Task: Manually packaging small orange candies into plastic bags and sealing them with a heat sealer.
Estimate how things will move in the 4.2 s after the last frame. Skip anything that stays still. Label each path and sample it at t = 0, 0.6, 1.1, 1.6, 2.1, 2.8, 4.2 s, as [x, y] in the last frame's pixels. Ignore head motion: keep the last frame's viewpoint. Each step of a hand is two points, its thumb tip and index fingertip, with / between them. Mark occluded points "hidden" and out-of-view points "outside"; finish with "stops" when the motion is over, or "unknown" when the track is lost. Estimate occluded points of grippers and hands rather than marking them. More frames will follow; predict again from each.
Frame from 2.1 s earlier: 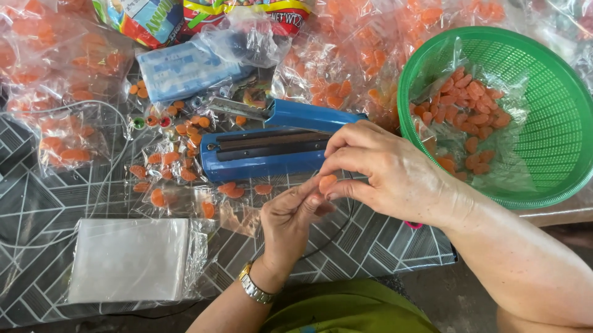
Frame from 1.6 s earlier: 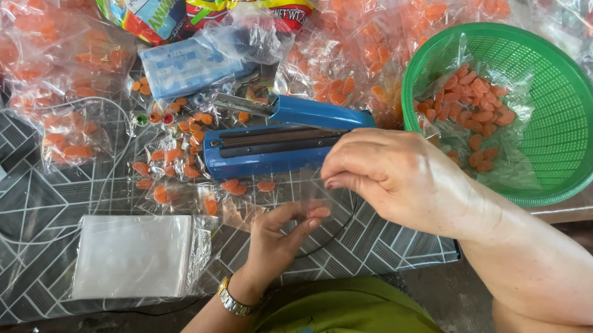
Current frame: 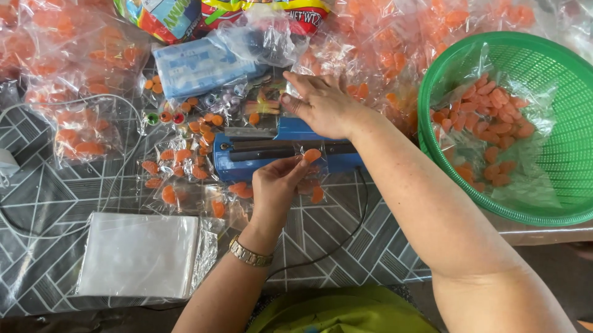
left hand: [310, 160]/[306, 159] [318, 168]/[311, 165] [321, 169]/[313, 164] [320, 170]/[312, 165] [318, 165]/[313, 166] [316, 165]/[312, 164] [306, 165]/[302, 165]
right hand: [276, 94]/[284, 74] [277, 105]/[286, 92] [278, 105]/[286, 95] [281, 107]/[288, 98] [283, 108]/[288, 102] [330, 134]/[323, 127] [347, 129]/[350, 131]

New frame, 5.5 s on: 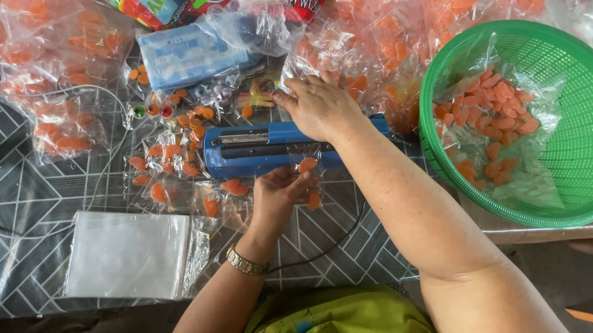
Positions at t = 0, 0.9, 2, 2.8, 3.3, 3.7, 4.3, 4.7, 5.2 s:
blue heat sealer's hinged arm: [315, 131] [315, 131] [331, 117] stops
narrow clear plastic bag: [305, 166] [304, 165] [301, 154] [302, 154] [323, 177] [320, 211] stops
orange slice candy: [307, 165] [306, 165] [306, 164] [308, 157] [333, 229] [320, 238] stops
left hand: [315, 173]/[311, 173] [314, 172]/[312, 171] [310, 168]/[307, 170] [310, 158]/[309, 152] [329, 212]/[317, 183] [318, 178]/[323, 176] [324, 189]/[320, 181] [332, 194]/[326, 181] [335, 193]/[325, 181]
right hand: [273, 91]/[290, 89] [273, 91]/[288, 85] [316, 157]/[288, 133] [334, 162]/[315, 135] [324, 203]/[320, 201] [384, 202]/[388, 181] [514, 156]/[504, 140] [381, 183]/[366, 171] [349, 185]/[349, 184]

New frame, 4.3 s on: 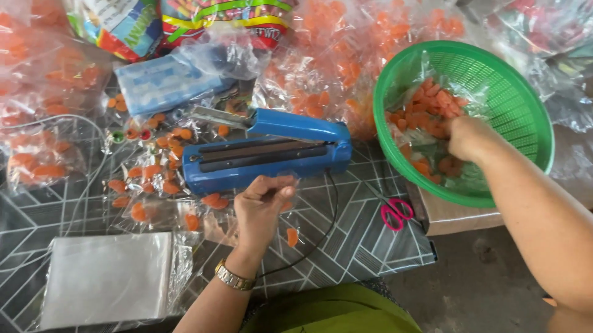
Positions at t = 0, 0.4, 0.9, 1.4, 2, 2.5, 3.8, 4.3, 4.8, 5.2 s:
blue heat sealer's hinged arm: [294, 126] [294, 126] [294, 126] [294, 126] [294, 126] [294, 126] [282, 129] [283, 141] stops
narrow clear plastic bag: [288, 211] [289, 210] [290, 209] [290, 210] [287, 220] [275, 212] [281, 187] stops
orange slice candy: [292, 237] [291, 236] [291, 236] [290, 236] [291, 250] [277, 244] [289, 227] stops
orange slice candy: hidden hidden hidden [297, 190] [283, 202] [274, 218] [285, 202] stops
orange slice candy: hidden hidden hidden hidden hidden [274, 200] [277, 165] stops
left hand: [293, 190]/[289, 184] [300, 194]/[293, 182] [302, 192]/[293, 183] [298, 194]/[290, 188] [297, 213]/[293, 206] [262, 190]/[275, 192] [280, 175]/[285, 177] [288, 178]/[288, 180] stops
right hand: [455, 150]/[446, 138] [335, 173]/[322, 164] [310, 180]/[310, 180] [300, 197]/[297, 189] [291, 188]/[275, 171] [284, 175]/[280, 155] [235, 102]/[242, 97] [223, 112]/[242, 116] [235, 111]/[252, 130] [237, 109]/[254, 128]

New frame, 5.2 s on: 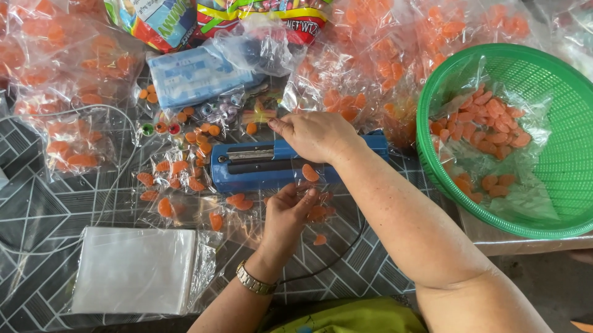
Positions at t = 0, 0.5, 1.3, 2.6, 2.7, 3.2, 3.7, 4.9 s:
blue heat sealer's hinged arm: [321, 147] [320, 147] [329, 136] stops
narrow clear plastic bag: [315, 198] [315, 198] [312, 190] [309, 189] [310, 188] [311, 226] [316, 225] [316, 225]
orange slice candy: [320, 240] [319, 241] [318, 244] [318, 242] [319, 235] [294, 278] [283, 264] [283, 264]
orange slice candy: [317, 214] [317, 213] [313, 209] [313, 210] [316, 208] [301, 261] [309, 236] [309, 236]
orange slice candy: [310, 173] [310, 172] [309, 169] [308, 170] [310, 170] [326, 218] [335, 209] [335, 209]
narrow clear plastic bag: hidden hidden hidden hidden hidden [243, 234] [243, 234] [267, 232]
left hand: [322, 188]/[322, 187] [321, 188]/[321, 186] [313, 191]/[313, 185] [316, 184]/[318, 186] [316, 182]/[317, 180] [323, 238]/[321, 240] [199, 270]/[195, 266] [257, 237]/[270, 234]
right hand: [273, 113]/[286, 130] [273, 114]/[287, 134] [321, 143]/[306, 132] [342, 189]/[322, 151] [343, 188]/[322, 151] [343, 214]/[340, 200] [358, 228]/[356, 217] [295, 255]/[283, 233]

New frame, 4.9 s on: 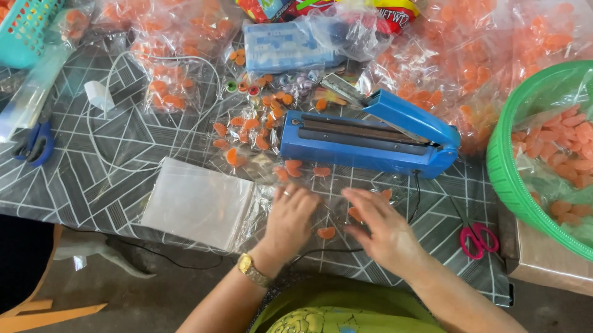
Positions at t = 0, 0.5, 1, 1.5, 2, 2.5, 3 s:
narrow clear plastic bag: [320, 199] [352, 200] [385, 223] [381, 233] [394, 200] [378, 203] [407, 233]
small clear plastic bag: hidden [335, 198] [335, 201] [353, 226] [328, 196] hidden hidden
left hand: [309, 202]/[321, 202] [306, 197]/[310, 198] [311, 190]/[307, 191] [368, 225]/[344, 220] [304, 188]/[307, 186] [389, 216]/[384, 200] [403, 237]/[403, 214]
right hand: [343, 225]/[340, 199] [396, 202]/[393, 209] [417, 219]/[428, 186] [378, 215]/[373, 223] [410, 196]/[399, 197] [395, 221]/[388, 205] [428, 248]/[437, 222]

